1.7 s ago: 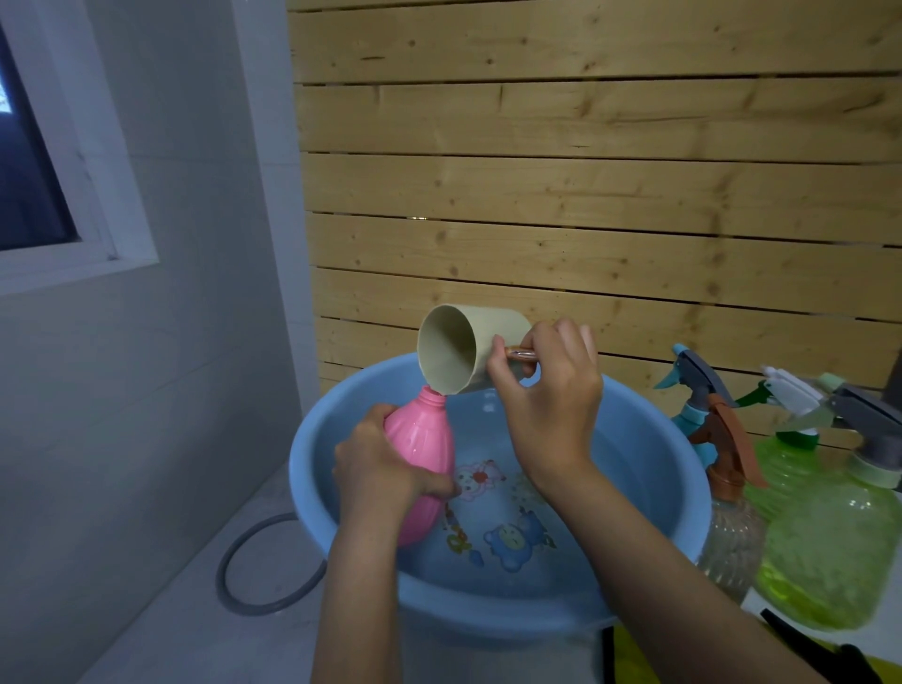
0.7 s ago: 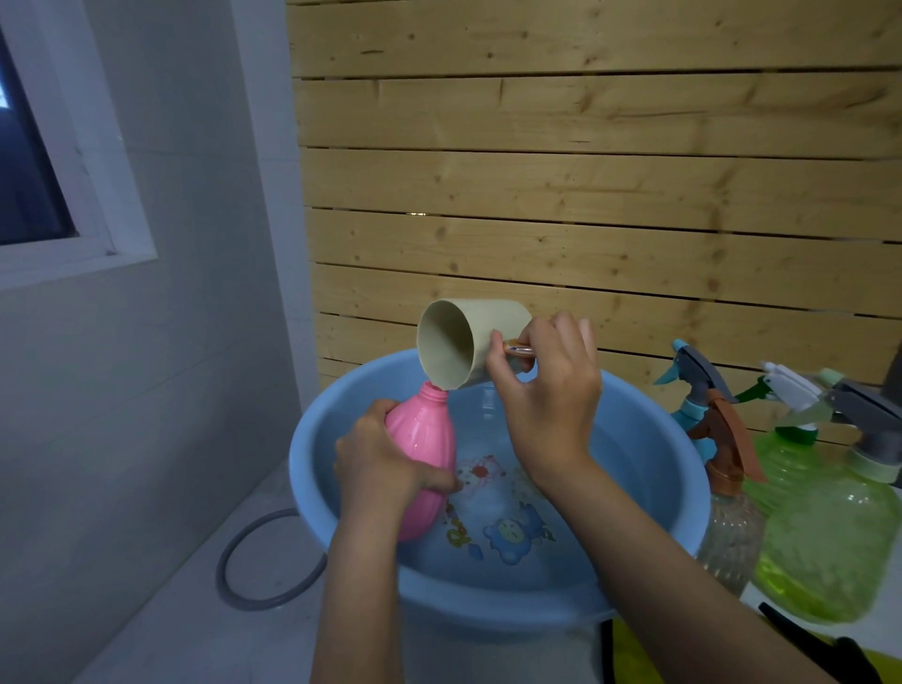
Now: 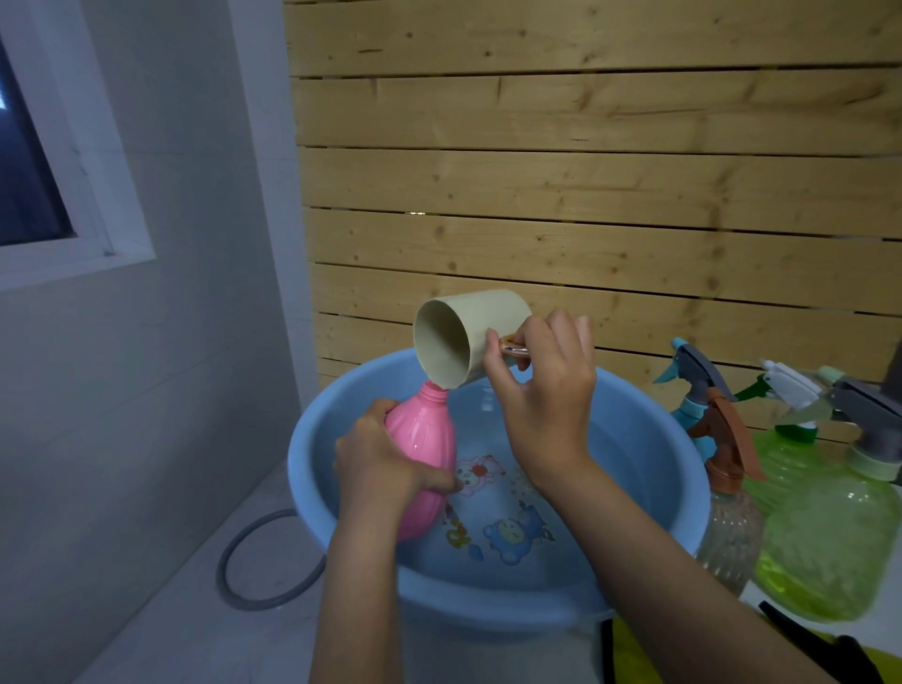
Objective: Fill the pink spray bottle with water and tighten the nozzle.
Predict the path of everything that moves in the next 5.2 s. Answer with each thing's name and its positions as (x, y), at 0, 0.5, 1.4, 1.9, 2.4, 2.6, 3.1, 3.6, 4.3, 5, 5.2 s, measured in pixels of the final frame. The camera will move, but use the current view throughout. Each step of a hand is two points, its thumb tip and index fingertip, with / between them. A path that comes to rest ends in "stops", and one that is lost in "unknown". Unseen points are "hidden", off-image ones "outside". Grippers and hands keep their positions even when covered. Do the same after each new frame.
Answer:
beige cup with gold ring handle: (471, 336) (470, 335) (463, 323) (454, 310) (481, 422) (477, 440) (483, 375) (469, 338) (465, 336) (462, 330) (463, 328)
right hand: (501, 329)/(519, 353) (501, 329)/(517, 353) (489, 331)/(506, 354) (485, 328)/(502, 351) (514, 417)/(510, 399) (503, 396)/(515, 406) (530, 352)/(536, 381) (510, 327)/(530, 353) (498, 329)/(518, 350) stops

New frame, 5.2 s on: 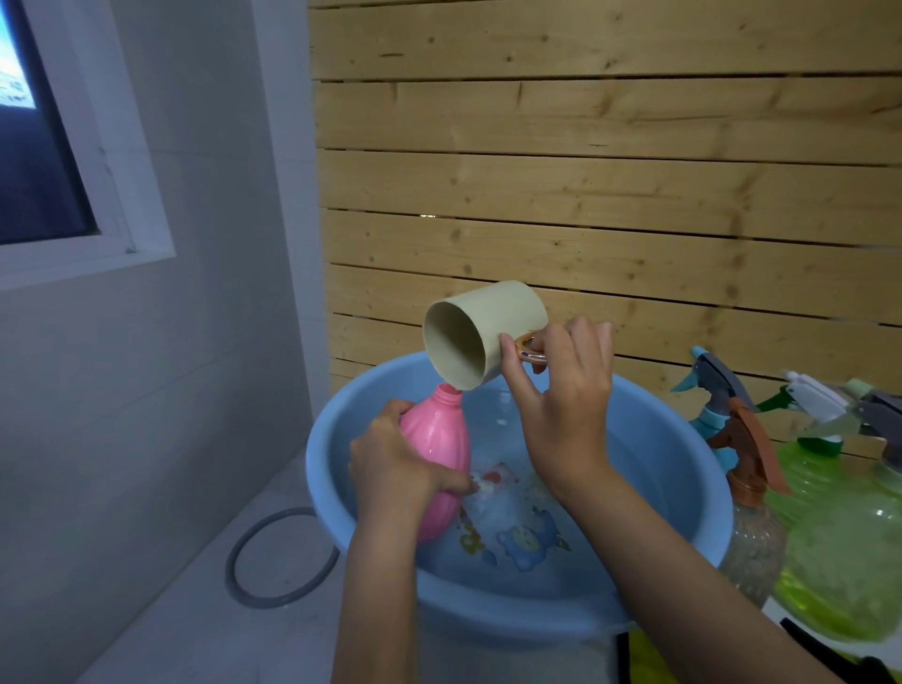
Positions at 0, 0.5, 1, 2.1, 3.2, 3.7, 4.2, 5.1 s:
pink spray bottle body: (435, 458) (436, 459) (435, 458) (418, 422) (444, 445) stops
beige cup with gold ring handle: (483, 331) (480, 321) (494, 336) (503, 423) (494, 327) (493, 325) (492, 323) (515, 381)
left hand: (478, 476)/(422, 401) (478, 476)/(422, 404) (479, 475)/(421, 402) (473, 428)/(397, 368) (494, 457)/(434, 389) (492, 458)/(432, 389) stops
right hand: (513, 332)/(533, 353) (508, 332)/(527, 355) (518, 341)/(532, 362) (549, 385)/(561, 411) (540, 320)/(558, 356) (534, 321)/(553, 350) (530, 321)/(549, 344) (556, 348)/(574, 377)

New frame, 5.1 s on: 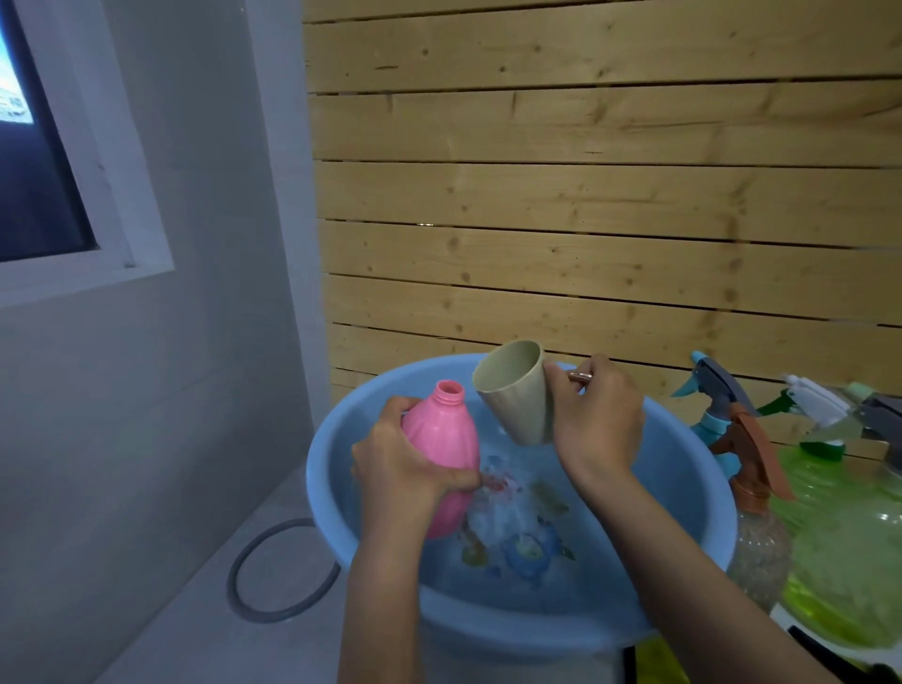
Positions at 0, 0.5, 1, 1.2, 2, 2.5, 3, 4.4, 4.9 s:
pink spray bottle body: (441, 456) (441, 454) (442, 454) (443, 450) (454, 438) (464, 432) (457, 436) (502, 447) (510, 450)
beige cup with gold ring handle: (516, 391) (512, 456) (507, 484) (505, 492) (533, 499) stops
black trigger nozzle with tube: (860, 670) (860, 670) (860, 670) (860, 670) (860, 670) (860, 670) (860, 670) outside outside
left hand: (490, 470)/(428, 404) (492, 467)/(425, 400) (493, 463)/(426, 398) (495, 460)/(425, 395) (504, 448)/(439, 383) (518, 451)/(456, 362) (523, 462)/(453, 388) (559, 466)/(491, 392) (569, 469)/(498, 393)
right hand: (556, 356)/(575, 385) (542, 410)/(539, 410) (511, 457)/(525, 452) (495, 465)/(513, 446) (444, 514)/(446, 404) (462, 496)/(458, 402) (461, 503)/(454, 396) outside/(866, 668) outside/(866, 649)

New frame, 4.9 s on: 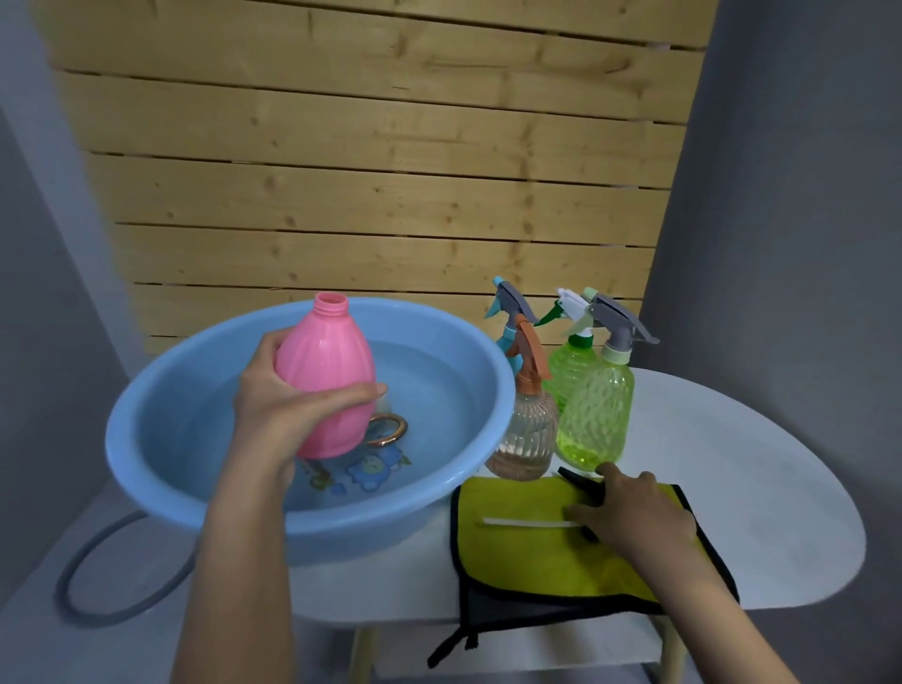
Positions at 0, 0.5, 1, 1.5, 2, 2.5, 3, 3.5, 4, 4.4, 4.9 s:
pink spray bottle body: (327, 378) (370, 372) (377, 380) (330, 375) (323, 374) (313, 378) (312, 380) (308, 382) (304, 386) (310, 383) (299, 382)
black trigger nozzle with tube: (591, 496) (594, 457) (529, 328) (467, 234) (460, 221) (483, 219) (376, 229) (315, 256) (292, 277) (286, 263) (301, 267)
left hand: (380, 385)/(311, 328) (426, 383)/(355, 322) (435, 391)/(369, 329) (390, 385)/(319, 332) (380, 388)/(306, 325) (369, 389)/(295, 333) (368, 389)/(294, 335) (366, 384)/(290, 337) (363, 379)/(281, 338) (369, 374)/(286, 331) (359, 368)/(270, 333)
right hand: (566, 499)/(598, 466) (570, 469)/(593, 445) (500, 337)/(529, 305) (448, 248)/(487, 214) (432, 240)/(486, 218) (444, 236)/(508, 221) (358, 263)/(393, 208) (316, 298)/(365, 240) (301, 325)/(315, 263) (318, 312)/(289, 299) (341, 319)/(351, 312)

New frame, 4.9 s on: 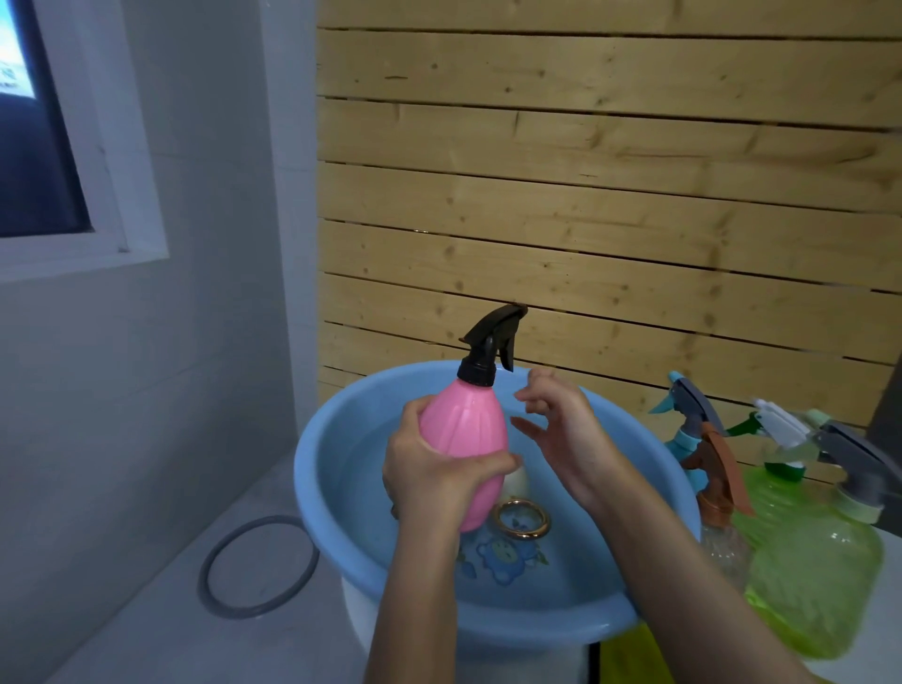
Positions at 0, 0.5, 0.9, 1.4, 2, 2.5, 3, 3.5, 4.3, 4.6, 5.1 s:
pink spray bottle body: (462, 450) (456, 453) (468, 453) (473, 463) (486, 472) (485, 468) (479, 465) (562, 437) outside outside outside
black trigger nozzle with tube: (490, 340) (490, 346) (490, 351) (489, 356) (510, 358) (515, 359) (508, 356) (577, 311) outside outside outside
left hand: (523, 450)/(445, 395) (517, 448)/(437, 394) (527, 457)/(456, 399) (527, 466)/(464, 406) (543, 484)/(484, 417) (540, 473)/(479, 413) (537, 470)/(476, 412) (626, 447)/(552, 375) outside outside outside
right hand: (513, 394)/(524, 390) (529, 368)/(510, 350) (486, 396)/(484, 366) (490, 380)/(466, 369) (492, 382)/(474, 381) (492, 381)/(480, 383) (486, 375)/(476, 375) (565, 340)/(548, 335) outside outside outside

